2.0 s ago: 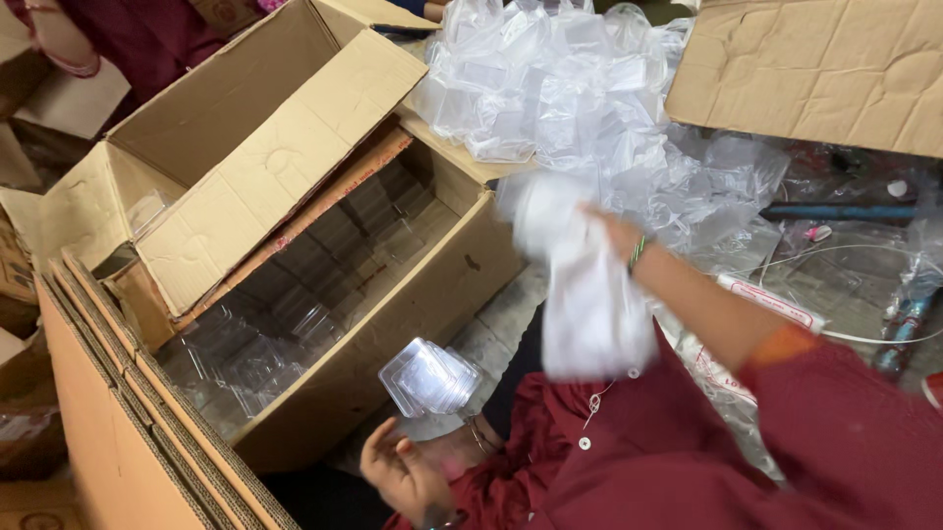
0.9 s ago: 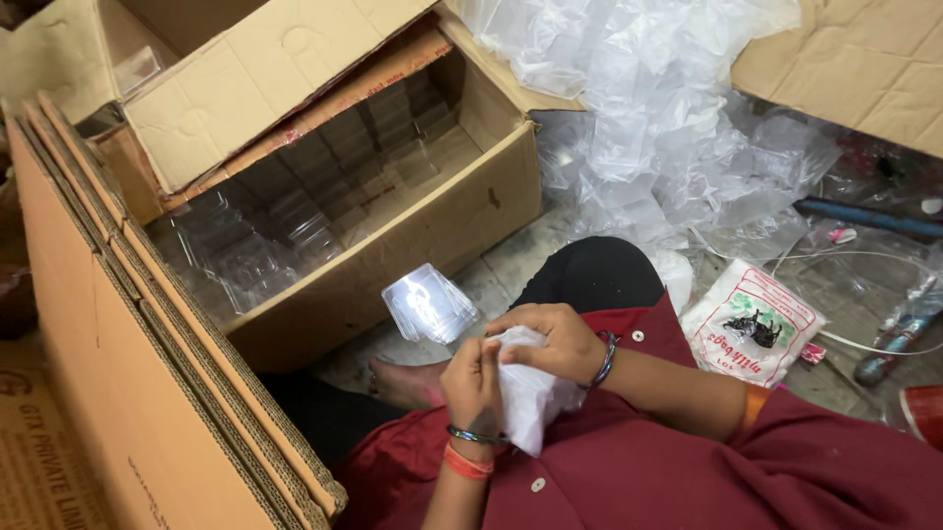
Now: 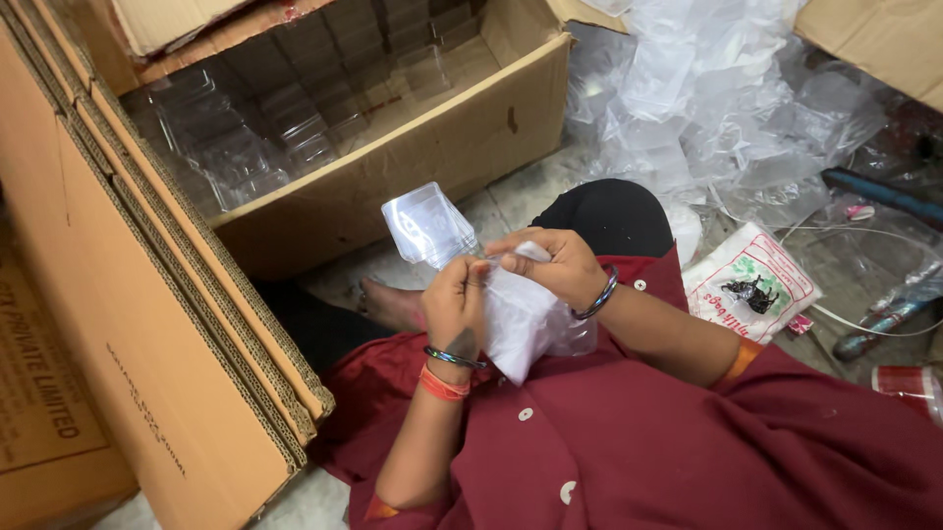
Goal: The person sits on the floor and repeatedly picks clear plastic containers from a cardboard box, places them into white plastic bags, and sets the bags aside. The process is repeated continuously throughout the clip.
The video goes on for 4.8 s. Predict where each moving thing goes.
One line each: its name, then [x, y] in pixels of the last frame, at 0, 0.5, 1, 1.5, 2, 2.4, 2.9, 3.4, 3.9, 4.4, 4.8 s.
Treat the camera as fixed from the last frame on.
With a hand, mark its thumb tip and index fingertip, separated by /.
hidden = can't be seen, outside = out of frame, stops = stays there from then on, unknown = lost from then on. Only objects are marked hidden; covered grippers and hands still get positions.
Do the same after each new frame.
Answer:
bunch of white plastic bags: [528, 321] [503, 318] [445, 245] [451, 275] [475, 287] [491, 254] [538, 237] [522, 247] [511, 252] [520, 276] [507, 254]
clear plastic container: [423, 224] [423, 224] [417, 228] [418, 238] [435, 246] [602, 51] hidden hidden hidden hidden hidden
thin white plastic bag: hidden [443, 278] [420, 232] [421, 246] [436, 255] [590, 55] hidden hidden hidden hidden hidden
thin white plastic bag: hidden hidden hidden hidden hidden hidden hidden hidden hidden [445, 258] [456, 219]
left hand: [482, 261]/[482, 266] [379, 257]/[380, 261] [390, 235]/[380, 215] [382, 230]/[377, 212] [385, 224]/[393, 227] [538, 46]/[550, 36] [509, 175]/[484, 146] [459, 199]/[446, 189] [455, 217]/[453, 221] [394, 249]/[393, 247] [415, 224]/[405, 206]
right hand: [509, 260]/[497, 254] [476, 250]/[485, 245] [439, 197]/[440, 188] [453, 213]/[436, 190] [450, 216]/[440, 212] [485, 164]/[482, 171] [512, 155]/[491, 159] [483, 189]/[476, 193] [469, 208]/[468, 207] [468, 232]/[469, 226] [482, 199]/[471, 177]

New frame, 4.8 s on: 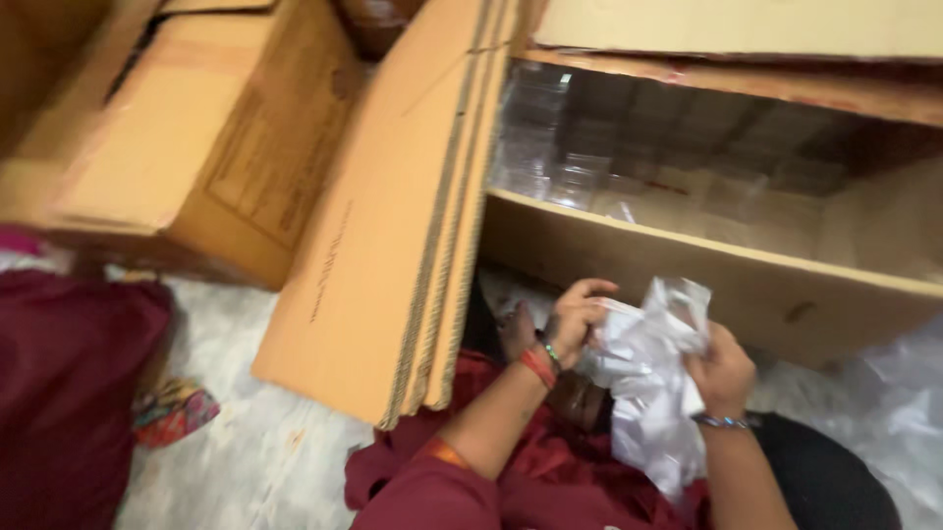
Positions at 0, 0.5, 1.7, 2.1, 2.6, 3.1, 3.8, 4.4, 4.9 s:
bunch of white plastic bags: [659, 412] [665, 397] hidden [668, 486] [643, 485] [644, 490] [631, 478] [629, 473] [632, 442]
thin white plastic bag: [641, 339] [673, 328] hidden hidden hidden hidden hidden hidden hidden
left hand: [602, 310]/[608, 288] [621, 275]/[622, 267] [760, 449]/[761, 359] [664, 416]/[668, 398] [638, 406]/[616, 380] [636, 407]/[635, 391] [628, 387]/[622, 395] [623, 387]/[621, 395] [592, 312]/[592, 302]
right hand: [682, 346]/[691, 318] [682, 318]/[689, 296] [776, 334]/[771, 328] [723, 404]/[706, 395] [677, 390]/[666, 387] [690, 393]/[663, 386] [661, 398]/[656, 392] [674, 399]/[661, 403] [670, 348]/[684, 346]

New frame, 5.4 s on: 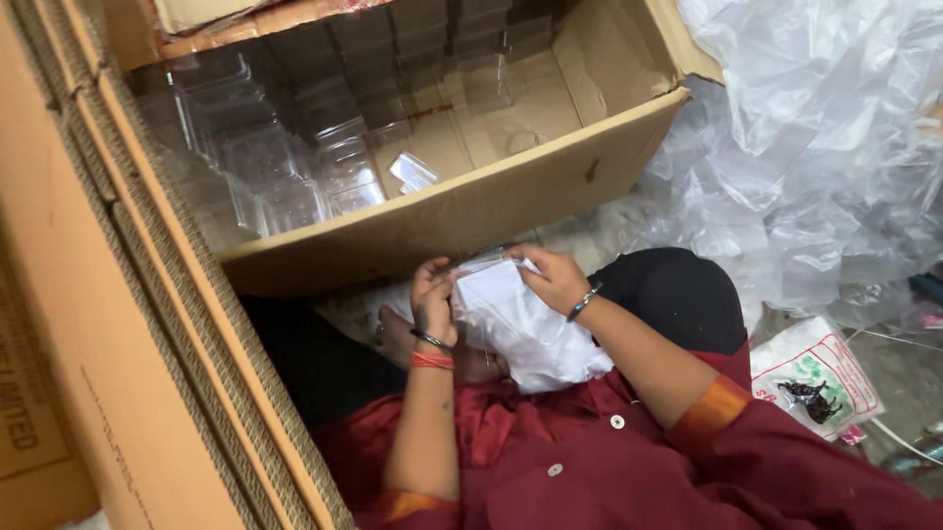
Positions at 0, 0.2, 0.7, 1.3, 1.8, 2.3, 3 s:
bunch of white plastic bags: [545, 342] [534, 362] [516, 362] [535, 321] [531, 326] [529, 333] [515, 341]
clear plastic container: [489, 289] [476, 291] [610, 322] hidden hidden hidden hidden
thin white plastic bag: [494, 294] [478, 294] [611, 322] hidden hidden hidden hidden
left hand: [452, 275]/[444, 259] [438, 286]/[431, 269] [630, 272]/[636, 276] [527, 271]/[506, 242] [489, 264]/[488, 270] [477, 279]/[477, 283] [443, 272]/[438, 258]
right hand: [522, 269]/[513, 256] [512, 280]/[499, 260] [502, 261]/[500, 254] [527, 243]/[507, 243] [516, 255]/[507, 253] [516, 252]/[502, 265] [499, 262]/[500, 247]

